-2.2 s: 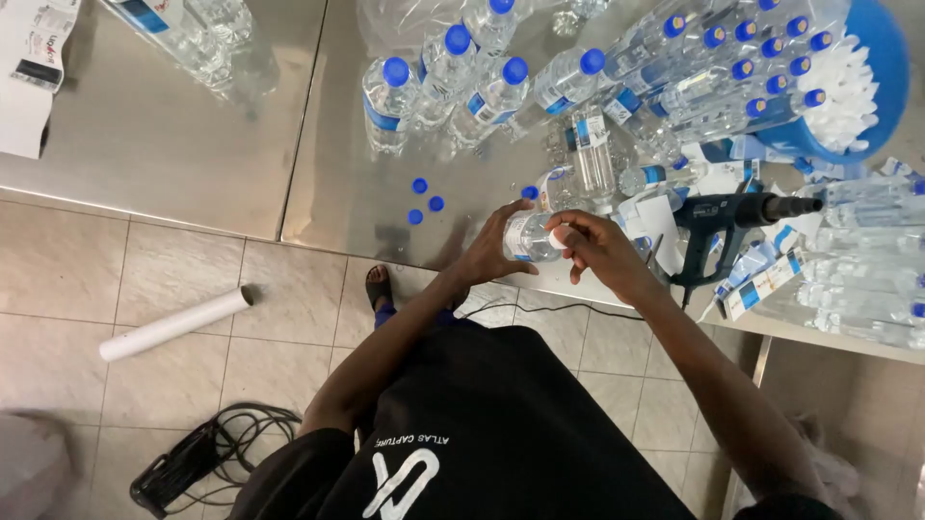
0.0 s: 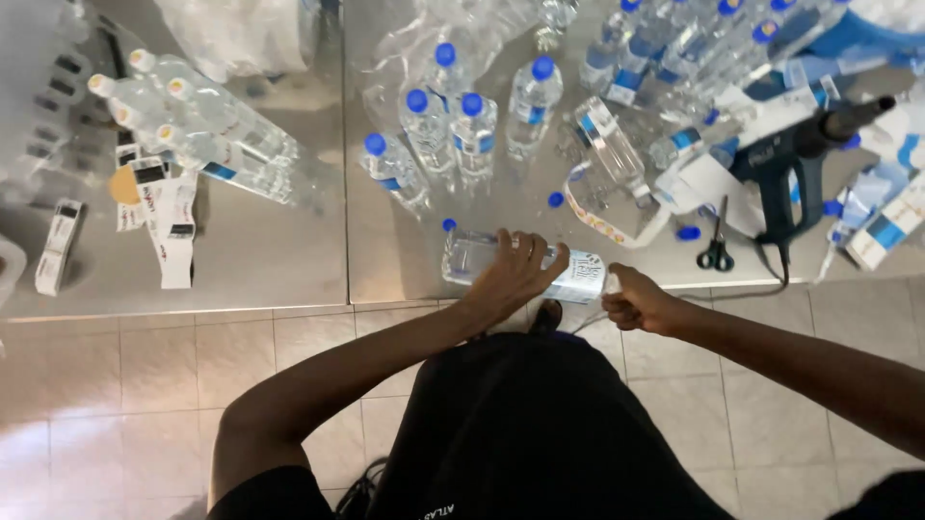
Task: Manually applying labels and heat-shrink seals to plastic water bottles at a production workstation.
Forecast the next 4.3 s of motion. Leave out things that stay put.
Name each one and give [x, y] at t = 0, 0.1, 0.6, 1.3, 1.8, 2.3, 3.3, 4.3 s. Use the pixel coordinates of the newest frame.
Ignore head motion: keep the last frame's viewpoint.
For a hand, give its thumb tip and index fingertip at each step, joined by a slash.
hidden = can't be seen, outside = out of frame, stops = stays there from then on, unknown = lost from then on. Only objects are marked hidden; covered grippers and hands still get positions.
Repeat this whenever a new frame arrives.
clear water bottle with white cap: [523, 270] [524, 277] [502, 252] [525, 271] [505, 263] [497, 272] [508, 288] [528, 317]
black-handled scissors: [717, 243] [717, 243] [709, 248] [736, 275] [558, 340] [551, 341] [550, 345] [705, 286]
blue plastic barcode label: [575, 274] [569, 298] [489, 249] [508, 228] [498, 217] [491, 228] [500, 244] [534, 291]
left hand: [537, 260]/[558, 249] [546, 268]/[569, 262] [536, 271]/[493, 241] [502, 270]/[533, 243] [479, 265]/[522, 234] [471, 272]/[512, 240] [492, 297]/[513, 254] [533, 328]/[536, 277]
right hand: [596, 267]/[618, 295] [589, 293]/[607, 320] [710, 267]/[724, 258] [705, 295]/[720, 288] [567, 378]/[554, 333] [560, 380]/[556, 321] [553, 380]/[556, 303] [709, 330]/[685, 275]

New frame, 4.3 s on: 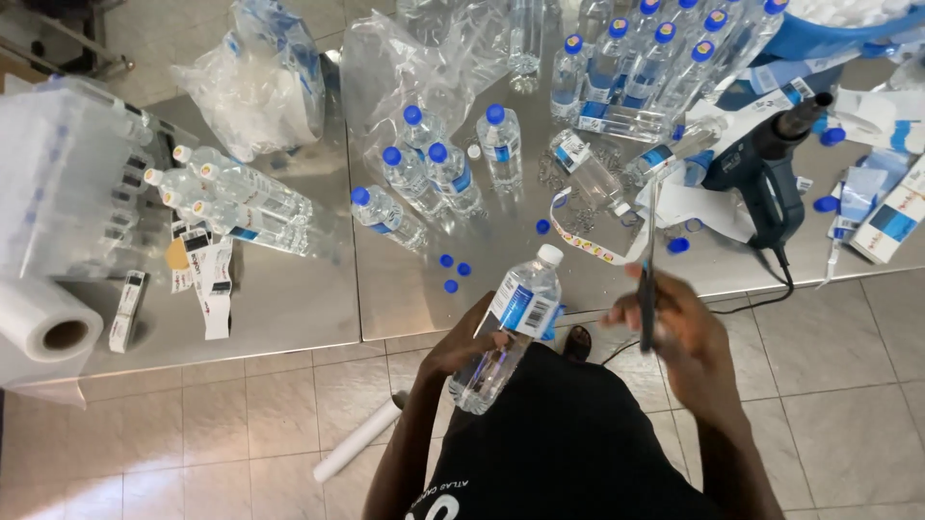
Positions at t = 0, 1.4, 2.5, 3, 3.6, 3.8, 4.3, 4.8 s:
clear water bottle with white cap: [509, 329] [516, 282] [480, 277] stops
black-handled scissors: [647, 282] [699, 252] stops
blue plastic barcode label: [523, 308] [509, 297] [732, 221] stops
strip of round stickers: [598, 251] [598, 251] [596, 253] [593, 256] [622, 235] [623, 229] [627, 223] [628, 222]
left hand: [506, 337]/[515, 292] [537, 324]/[494, 248] [513, 291]/[466, 260] [563, 323]/[558, 316] [606, 231]/[600, 247] [612, 231]/[608, 246] [624, 231]/[618, 231] [625, 235]/[619, 233]
right hand: [645, 320]/[632, 274] [502, 311]/[512, 304] [605, 259]/[608, 248] [597, 260]/[599, 255] [633, 247]/[634, 241] [631, 244]/[628, 238] [640, 243]/[633, 241] [638, 245]/[635, 244]

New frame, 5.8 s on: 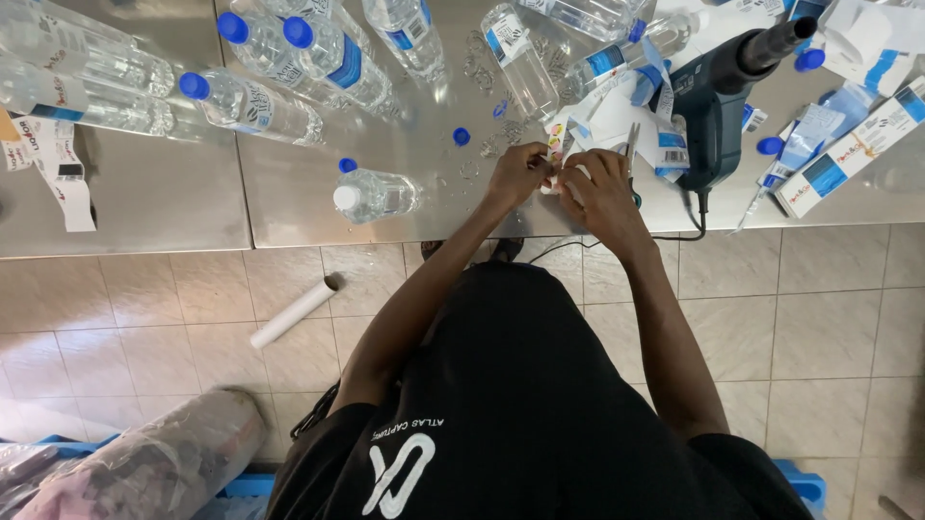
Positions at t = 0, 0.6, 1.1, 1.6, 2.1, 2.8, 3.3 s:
strip of round stickers: [554, 162] [553, 157] [536, 181] stops
small round sticker: hidden [560, 191] [574, 182] [385, 201] [342, 200] [332, 198] [335, 194]
left hand: [554, 164]/[554, 151] [548, 158]/[548, 148] [507, 140]/[493, 136] [329, 242]/[311, 228] [326, 221]/[301, 195] [327, 201]/[311, 177] [332, 208]/[318, 182]
right hand: [561, 185]/[560, 185] [565, 188]/[566, 187] [581, 183]/[576, 180] [391, 202]/[389, 196] [346, 201]/[350, 196] [329, 203]/[344, 183] [340, 192]/[346, 190]

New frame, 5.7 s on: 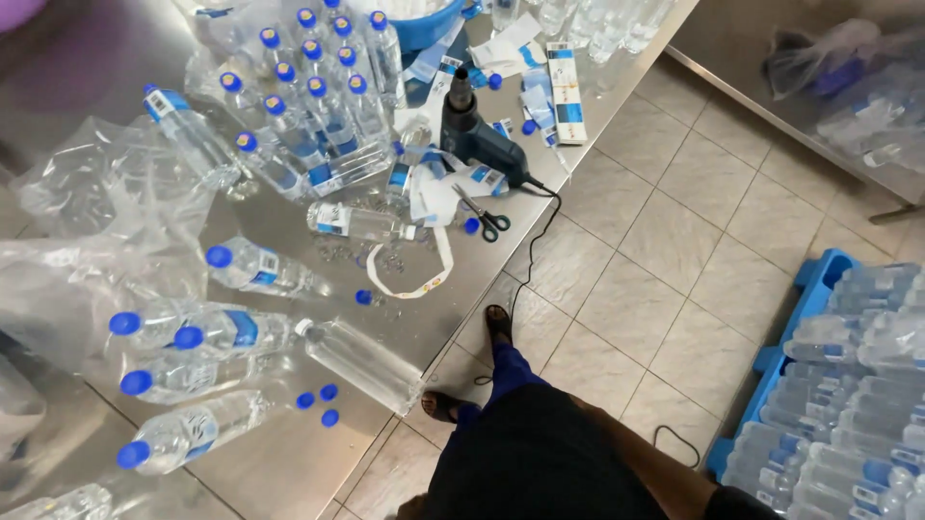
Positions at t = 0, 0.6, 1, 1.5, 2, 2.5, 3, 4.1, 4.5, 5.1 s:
white and blue adhesive label: [565, 94] [565, 94] [564, 89] [563, 83] [580, 89] [651, 193] [546, 177] [434, 354] [433, 342] [446, 316]
white backing paper piece: hidden hidden hidden hidden hidden hidden hidden hidden [436, 285] [454, 258]
right hand: [551, 403]/[556, 398] [566, 143]/[566, 109] [579, 124]/[573, 111] [588, 77]/[589, 74] [609, 121]/[603, 110] [727, 122]/[721, 118] [594, 87]/[601, 50] [439, 289]/[435, 286] [421, 285]/[408, 259] [412, 257]/[401, 264]

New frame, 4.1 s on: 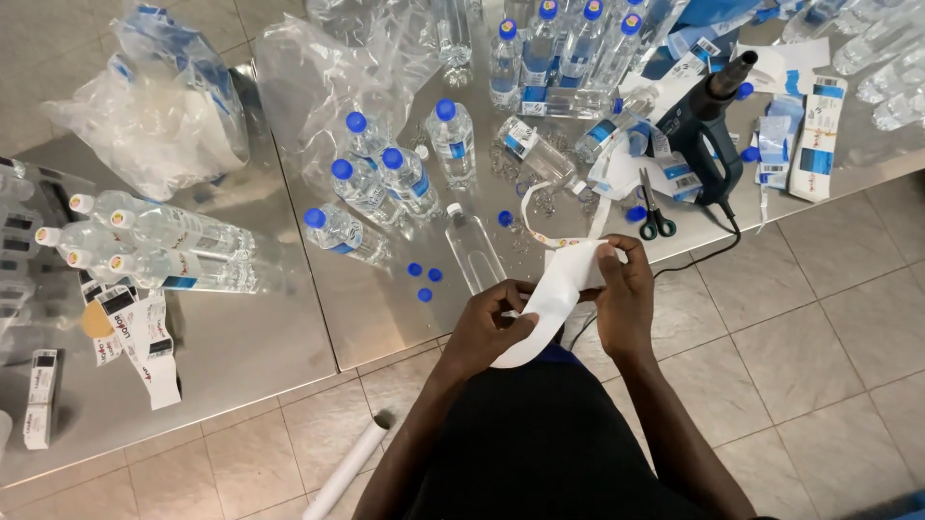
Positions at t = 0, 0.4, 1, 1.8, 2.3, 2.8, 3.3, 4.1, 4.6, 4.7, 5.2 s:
white and blue adhesive label: [551, 300] [563, 284] [603, 259] [550, 242] [585, 204] [591, 232] stops
white backing paper piece: hidden [585, 245] [621, 232] [554, 162] stops
white backing paper piece: hidden hidden hidden hidden hidden hidden [546, 235] [527, 224] [532, 217] [529, 215] [539, 219]
left hand: [537, 312]/[523, 313] [550, 286]/[542, 275] [582, 264]/[585, 223] [544, 249]/[522, 203] [578, 257]/[556, 231] [552, 273]/[553, 254] [521, 253]/[529, 248] [553, 261]/[552, 252] [555, 256]/[557, 249] [554, 255]/[556, 248] [535, 251]/[537, 236]
right hand: [606, 245]/[600, 241] [598, 231]/[594, 205] [614, 201]/[593, 203] [599, 206]/[582, 221] [578, 234]/[577, 238] [580, 252]/[583, 261] [640, 230]/[593, 213] [588, 240]/[585, 219] [600, 232]/[583, 220] [598, 234]/[579, 220] [620, 217]/[582, 216]

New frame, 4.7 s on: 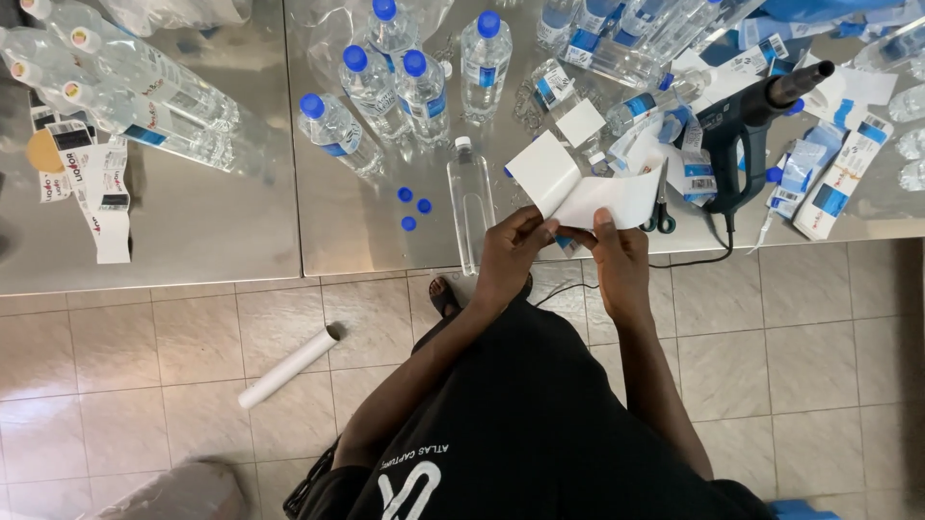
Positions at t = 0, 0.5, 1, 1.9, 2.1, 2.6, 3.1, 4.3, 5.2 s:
white and blue adhesive label: [601, 199] [598, 203] [617, 200] [613, 208] [603, 205] [609, 204] [616, 202] [722, 159] [486, 231]
white backing paper piece: [545, 172] [553, 179] [557, 175] [556, 180] [547, 177] [565, 175] [566, 176] [667, 147] [667, 147]
left hand: [554, 221]/[558, 214] [535, 211]/[542, 196] [570, 221]/[563, 195] [546, 208]/[561, 207] [543, 207]/[556, 205] [559, 210]/[570, 220] [563, 212]/[573, 208] [659, 228]/[654, 195] [458, 227]/[466, 226]
right hand: [604, 212]/[590, 192] [633, 201]/[595, 189] [607, 210]/[607, 182] [624, 211]/[606, 196] [642, 207]/[604, 190] [590, 222]/[587, 210] [619, 214]/[609, 203] [692, 226]/[707, 196] [509, 225]/[506, 266]

